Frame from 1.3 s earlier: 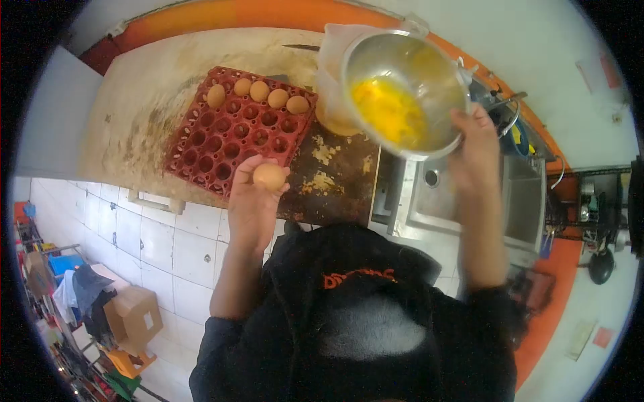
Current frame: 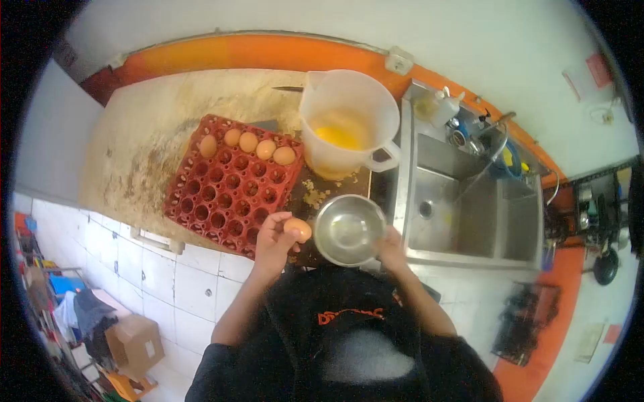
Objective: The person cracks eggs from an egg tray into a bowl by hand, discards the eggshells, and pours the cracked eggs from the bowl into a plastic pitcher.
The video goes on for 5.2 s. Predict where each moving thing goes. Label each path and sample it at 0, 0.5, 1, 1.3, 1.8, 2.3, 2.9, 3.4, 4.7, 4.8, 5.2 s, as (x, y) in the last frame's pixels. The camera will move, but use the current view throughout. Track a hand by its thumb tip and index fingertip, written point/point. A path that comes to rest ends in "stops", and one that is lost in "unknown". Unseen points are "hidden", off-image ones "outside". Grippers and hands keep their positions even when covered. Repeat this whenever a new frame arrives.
brown egg: (297, 230) (366, 239) (375, 199) (374, 209) (343, 238) (350, 237) (358, 237) hidden hidden hidden hidden
brown egg: (232, 138) (232, 138) (232, 138) (232, 138) (232, 138) (232, 138) (232, 138) (232, 138) (335, 218) (366, 242) (386, 215)
brown egg: (207, 146) (207, 146) (207, 146) (207, 146) (207, 146) (207, 146) (207, 146) hidden (315, 243) (341, 259) (325, 257)
left hand: (296, 230)/(291, 216) (370, 246)/(362, 224) (349, 240)/(346, 232) (351, 238)/(348, 220) (340, 251)/(343, 233) (344, 249)/(342, 230) (311, 219)/(317, 199) (231, 134)/(227, 122) (331, 216)/(340, 208) (356, 236)/(365, 230) (339, 236)/(341, 226)
right hand: (376, 238)/(380, 228) (365, 249)/(366, 230) (375, 204)/(378, 192) (373, 217)/(373, 199) (343, 249)/(335, 227) (341, 248)/(336, 231) (359, 249)/(356, 226) (415, 320)/(423, 310) (392, 267)/(397, 242) (373, 266)/(378, 237) (381, 223)/(388, 210)

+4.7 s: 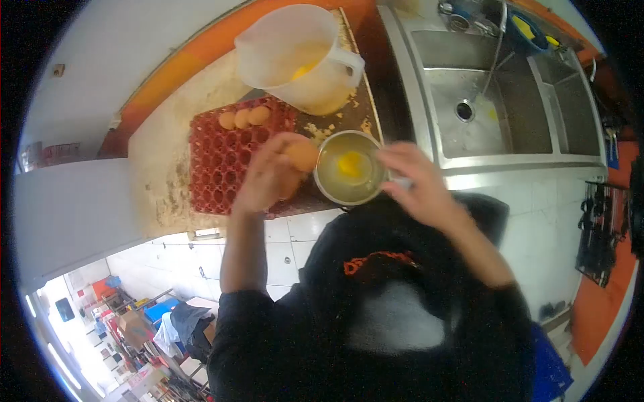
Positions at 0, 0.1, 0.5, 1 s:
brown egg: (301, 155) (346, 168) (390, 128) (364, 136)
brown egg: (288, 187) (328, 194) (327, 195) hidden
left hand: (290, 155)/(303, 142) (332, 165)/(344, 155) (330, 169)/(334, 158) (338, 173)/(331, 153)
right hand: (390, 187)/(383, 156) (360, 193)/(349, 157) (386, 139)/(388, 123) (365, 144)/(362, 123)

